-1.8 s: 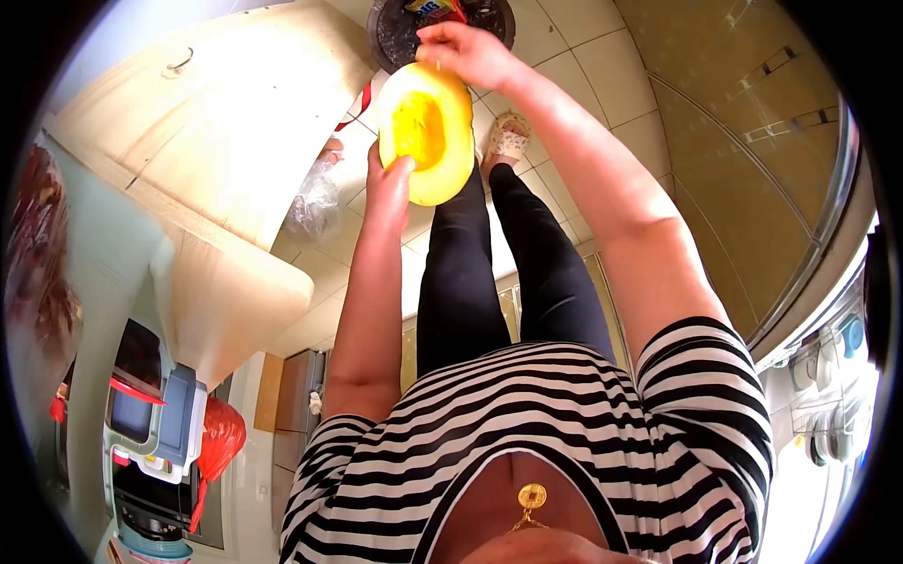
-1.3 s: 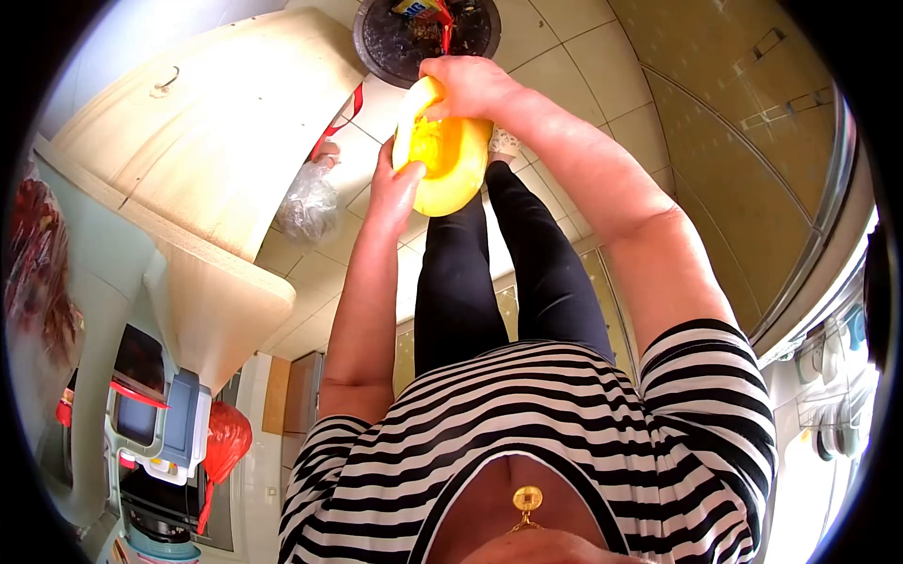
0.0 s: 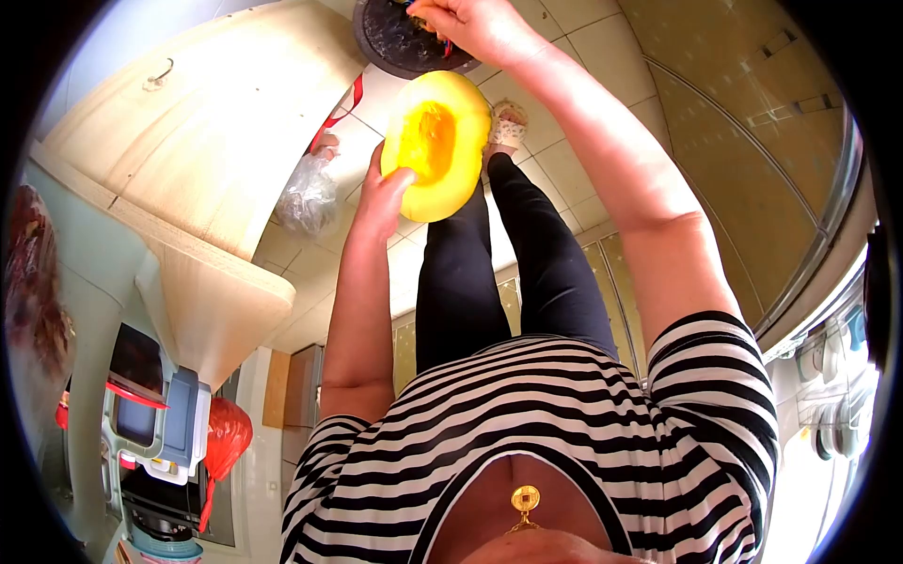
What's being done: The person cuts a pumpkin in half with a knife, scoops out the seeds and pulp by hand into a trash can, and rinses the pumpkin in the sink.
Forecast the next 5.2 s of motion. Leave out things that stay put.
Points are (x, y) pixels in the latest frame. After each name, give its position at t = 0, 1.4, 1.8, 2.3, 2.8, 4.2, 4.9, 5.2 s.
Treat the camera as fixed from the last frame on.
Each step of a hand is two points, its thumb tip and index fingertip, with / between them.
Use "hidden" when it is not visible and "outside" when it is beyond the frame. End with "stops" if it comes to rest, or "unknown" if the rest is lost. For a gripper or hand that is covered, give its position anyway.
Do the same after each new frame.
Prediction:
hollowed pumpkin half: (436, 145) (413, 156) (441, 188) (605, 442) (668, 539) hidden hidden hidden
left hand: (412, 173)/(399, 137) (402, 190)/(380, 158) (421, 233)/(422, 184) (552, 487)/(636, 406) outside/(684, 461) unknown
right hand: (421, 20)/(415, 14) (434, 45)/(428, 23) (542, 25)/(517, 38) (850, 358)/(839, 348) unknown

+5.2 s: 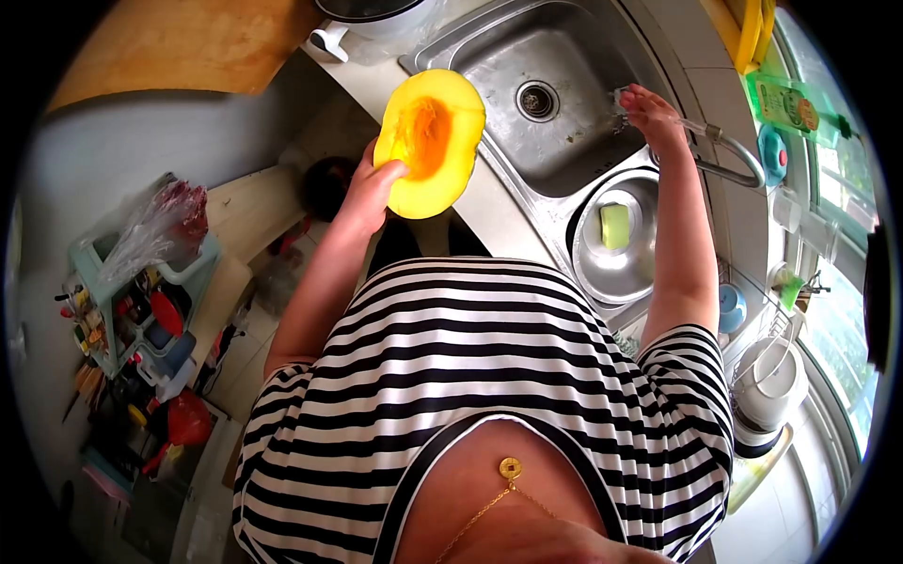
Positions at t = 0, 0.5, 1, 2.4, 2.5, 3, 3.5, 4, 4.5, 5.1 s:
hollowed pumpkin half: (429, 142) (439, 134) (456, 135) (539, 126) (531, 124) (537, 130) (528, 125) (540, 120) (550, 113) (541, 102)
metal faucet handle: (689, 153) (689, 153) (689, 153) (689, 153) (689, 153) (689, 153) (689, 153) (694, 153) (754, 208) hidden
left hand: (405, 166)/(402, 136) (411, 158)/(440, 146) (427, 151)/(469, 146) (501, 132)/(498, 86) (499, 130)/(487, 90) (515, 145)/(509, 117) (509, 140)/(511, 130) (523, 137)/(528, 129) (511, 110)/(512, 66) (506, 98)/(513, 60)
right hand: (639, 91)/(629, 85) (650, 82)/(643, 96) (652, 86)/(653, 103) (639, 91)/(641, 107) (650, 90)/(637, 101) (622, 97)/(625, 98) (692, 171)/(681, 162) (725, 167)/(704, 149) (723, 269)/(740, 228) (682, 326)/(710, 301)

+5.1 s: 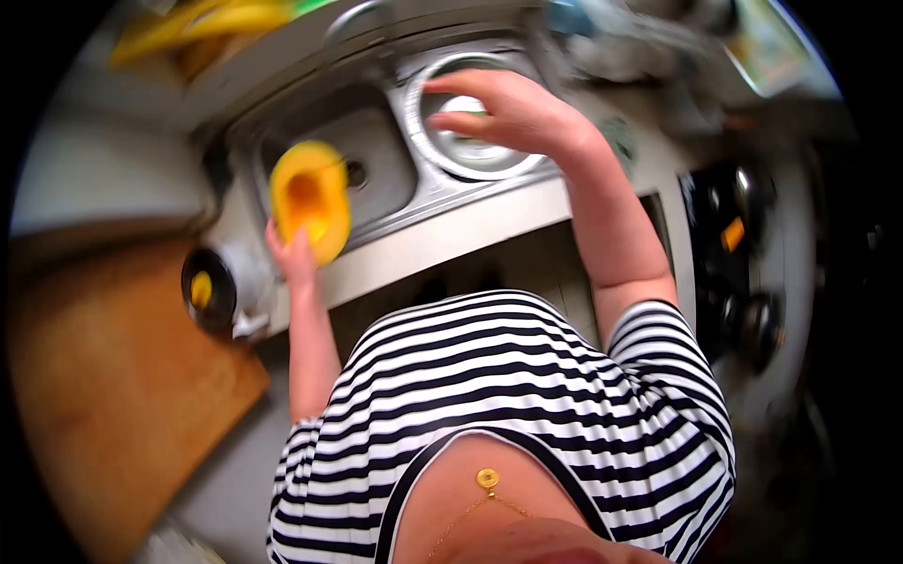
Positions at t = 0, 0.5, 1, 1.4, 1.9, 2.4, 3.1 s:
hollowed pumpkin half: (310, 200) (499, 266) (679, 402) (689, 417) (701, 437) (709, 444) (709, 436)
kitchen knife with dark handle: hidden (677, 459) (677, 459) (677, 459) (677, 459) (676, 458) (704, 466)
left hand: (300, 228)/(277, 216) (489, 290)/(479, 259) (676, 403)/(680, 390) (689, 417)/(690, 406) (705, 434)/(700, 430) (701, 450)/(718, 433) (704, 446)/(705, 432)
right hand: (438, 123)/(426, 86) (639, 336)/(644, 319) (657, 482)/(662, 476) (662, 485)/(664, 483) (669, 485)/(676, 481) (670, 477)/(674, 473) (692, 485)/(693, 480)

